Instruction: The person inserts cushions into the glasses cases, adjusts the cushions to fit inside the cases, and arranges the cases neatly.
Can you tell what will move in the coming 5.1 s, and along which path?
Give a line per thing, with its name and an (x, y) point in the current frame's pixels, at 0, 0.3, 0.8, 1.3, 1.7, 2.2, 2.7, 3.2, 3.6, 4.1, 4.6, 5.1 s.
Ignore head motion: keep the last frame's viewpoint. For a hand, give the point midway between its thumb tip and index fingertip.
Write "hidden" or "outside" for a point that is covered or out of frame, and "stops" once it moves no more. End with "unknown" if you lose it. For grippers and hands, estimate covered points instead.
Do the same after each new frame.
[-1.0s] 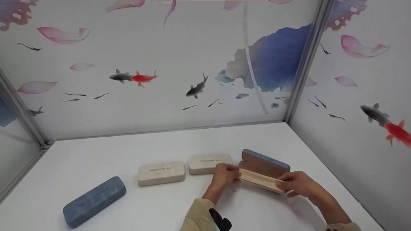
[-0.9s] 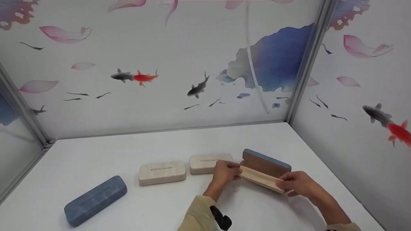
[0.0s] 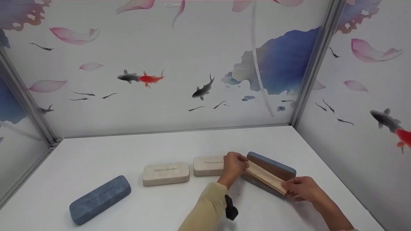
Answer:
left hand: (250, 163) (252, 162) (250, 163) (249, 166) (250, 165) (250, 166) (251, 164) (249, 156) (257, 156) stops
right hand: (285, 185) (285, 186) (285, 188) (285, 190) (285, 190) (285, 189) (288, 187) (291, 186) (297, 179) (294, 174) stops

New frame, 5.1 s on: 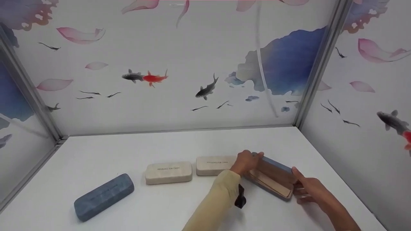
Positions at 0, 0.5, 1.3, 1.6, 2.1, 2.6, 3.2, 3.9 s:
left hand: (259, 155) (259, 156) (257, 164) (256, 166) stops
right hand: (297, 175) (295, 176) (293, 178) (292, 180) (292, 183) (291, 184) (290, 185) (289, 187)

